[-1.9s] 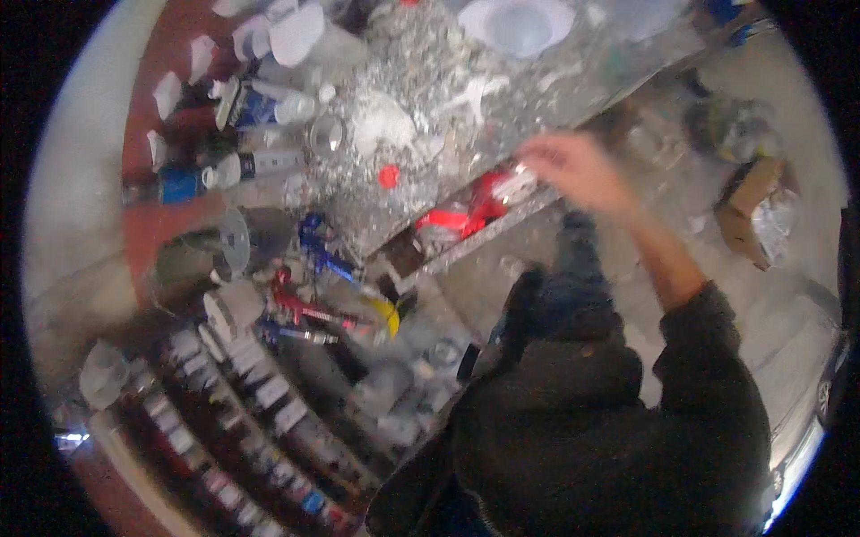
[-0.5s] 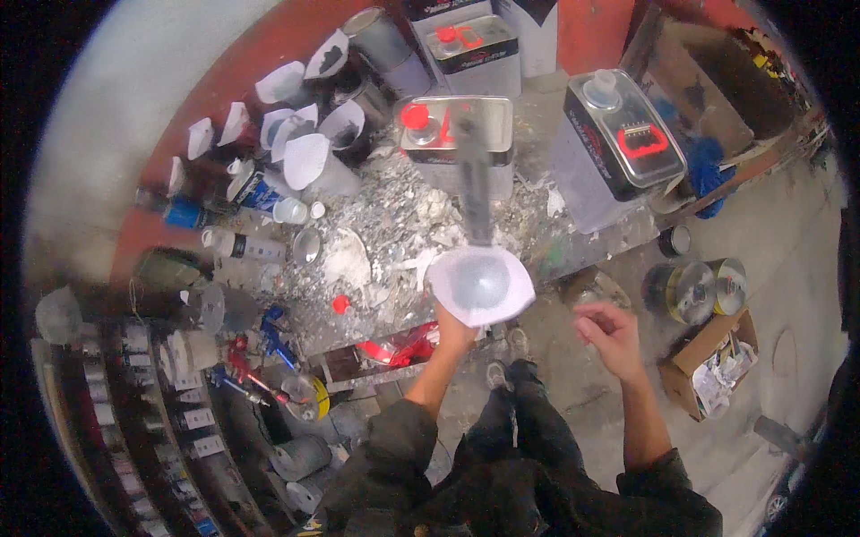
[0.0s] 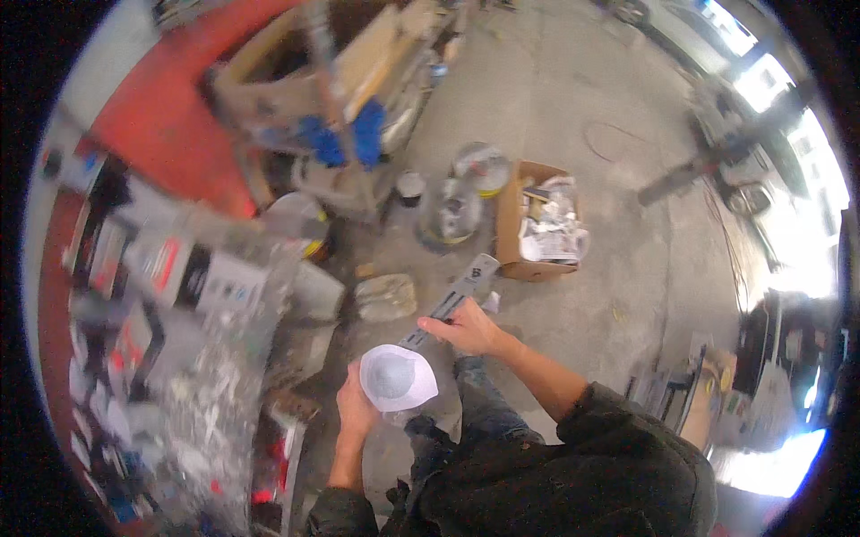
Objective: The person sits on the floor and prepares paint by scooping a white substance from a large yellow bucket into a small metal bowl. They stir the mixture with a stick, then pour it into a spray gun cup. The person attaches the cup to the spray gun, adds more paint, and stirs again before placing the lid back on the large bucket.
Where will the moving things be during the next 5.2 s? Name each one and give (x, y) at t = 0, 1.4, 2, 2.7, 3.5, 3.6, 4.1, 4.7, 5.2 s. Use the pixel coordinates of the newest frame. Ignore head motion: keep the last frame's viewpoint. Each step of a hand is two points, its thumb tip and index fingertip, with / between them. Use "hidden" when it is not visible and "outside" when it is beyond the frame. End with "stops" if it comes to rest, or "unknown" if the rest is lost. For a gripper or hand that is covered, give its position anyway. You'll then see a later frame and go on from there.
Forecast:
white paper cone strainer: (396, 377) (537, 253) (537, 253) (537, 253) hidden hidden hidden hidden hidden
slotted metal mixing stick: (450, 301) (624, 221) (621, 211) (548, 192) outside outside outside outside (410, 532)
left hand: (392, 390)/(371, 360) (424, 325)/(393, 306) (406, 343)/(380, 330) (397, 396)/(368, 387) outside outside outside (420, 536)/(422, 535) (418, 531)/(418, 526)
right hand: (425, 324)/(437, 329) (634, 256)/(629, 242) (634, 249)/(627, 236) (589, 195)/(572, 190) outside outside outside (384, 532)/outside outside

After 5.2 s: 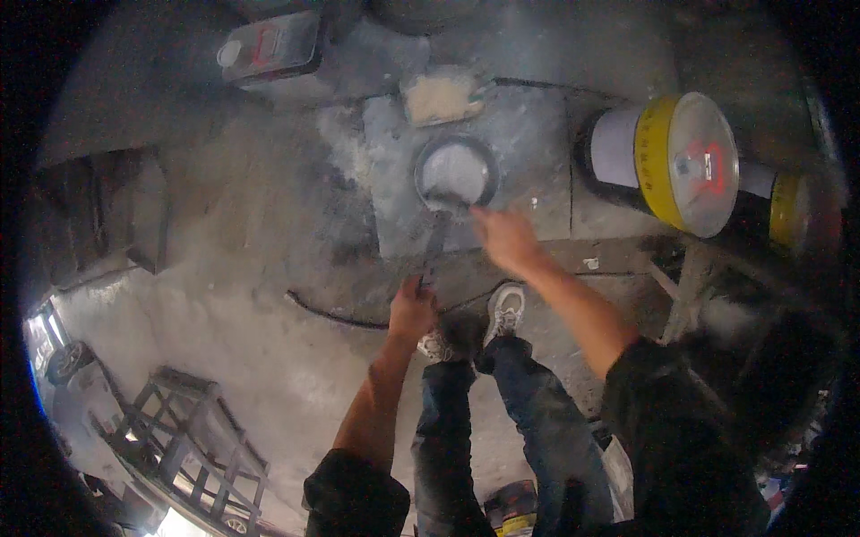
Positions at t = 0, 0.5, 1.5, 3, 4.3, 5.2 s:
slotted metal mixing stick: (433, 251) (429, 246) (422, 248) (418, 238) (433, 250) (434, 248)
small cleaning brush: (451, 203) (452, 206) (443, 215) (459, 186) (456, 202) (458, 204)
left hand: (424, 283)/(427, 283) (417, 286)/(413, 278) (416, 280)/(413, 285) (402, 303)/(398, 283) (431, 285)/(427, 295) (429, 293)/(417, 280)
right hand: (477, 228)/(474, 210) (467, 231)/(466, 216) (468, 244)/(468, 227) (482, 206)/(481, 192) (478, 232)/(474, 218) (484, 235)/(480, 220)

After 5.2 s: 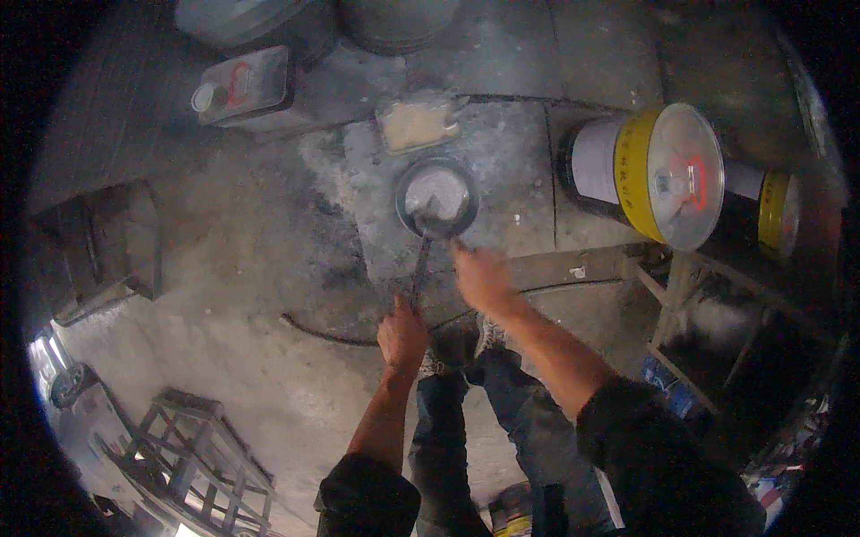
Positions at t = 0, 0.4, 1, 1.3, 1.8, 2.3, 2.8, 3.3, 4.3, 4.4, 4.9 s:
slotted metal mixing stick: (419, 271) (422, 265) (419, 265) (413, 268) (423, 262) (408, 287) (586, 403) hidden (705, 530) (705, 531) (729, 528)
small cleaning brush: (439, 230) (457, 205) (458, 193) (432, 246) (453, 221) (451, 210) hidden hidden hidden hidden hidden
crumpled white rag: hidden hidden hidden hidden hidden hidden hidden (736, 506) (719, 512) stops
left hand: (417, 314)/(405, 303) (410, 324)/(406, 301) (408, 313)/(390, 311) (410, 307)/(393, 301) (412, 314)/(407, 291) (388, 364)/(380, 336) (428, 429)/(429, 423) unknown
right hand: (466, 259)/(461, 244) (474, 241)/(470, 223) (477, 218)/(475, 210) (459, 270)/(455, 257) (473, 246)/(466, 229) (473, 244)/(470, 212) (588, 426)/(587, 417) (695, 529)/(690, 523) (722, 514)/(720, 509) stops

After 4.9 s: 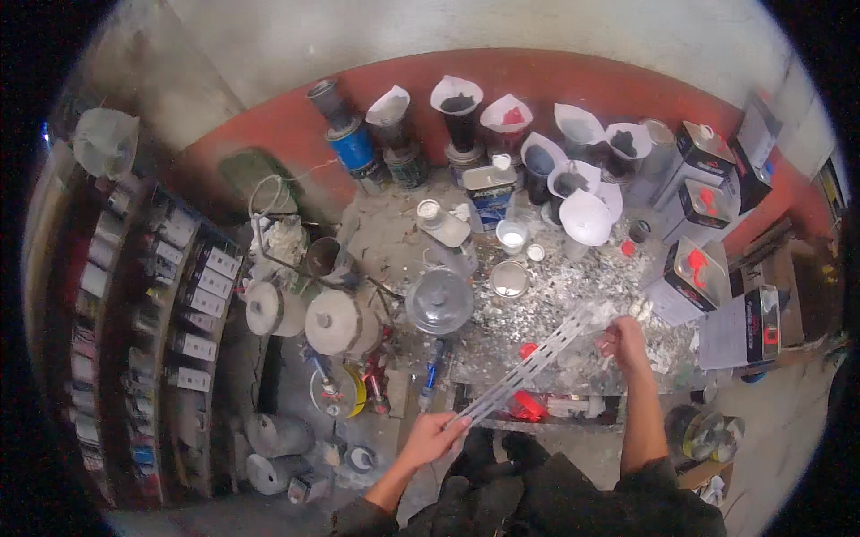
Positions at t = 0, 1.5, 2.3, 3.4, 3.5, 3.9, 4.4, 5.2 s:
white paper cone strainer: hidden hidden (706, 517) (685, 501) (689, 503) (715, 497) stops
left hand: (467, 417)/(461, 435) (489, 420)/(486, 397) (629, 479)/(644, 458) (647, 519)/(643, 516) stops
right hand: (613, 312)/(606, 314) (589, 381)/(584, 378) outside (667, 508)/(663, 509) (670, 509)/(665, 510) (677, 512)/(672, 511) (678, 501)/(678, 499) (677, 502)/(677, 500)

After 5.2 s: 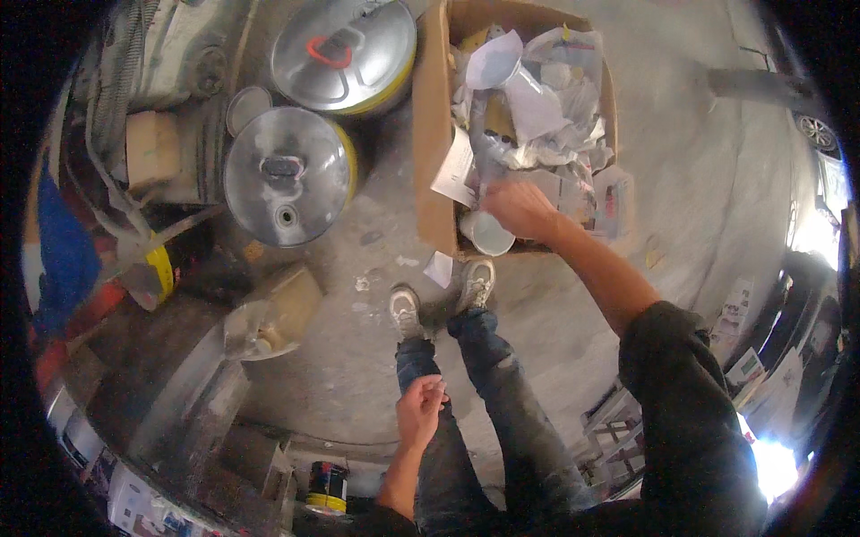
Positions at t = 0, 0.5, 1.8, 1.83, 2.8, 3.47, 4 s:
translucent plastic mixing cup: (488, 232) (501, 245) hidden hidden (160, 513) stops
left hand: (442, 384)/(439, 378) (453, 305)/(444, 283) (376, 530)/(302, 508) (373, 536)/(301, 516) (432, 531)/(433, 521) outside/(398, 535) outside
right hand: (499, 212)/(492, 212) (523, 233)/(513, 227) unknown

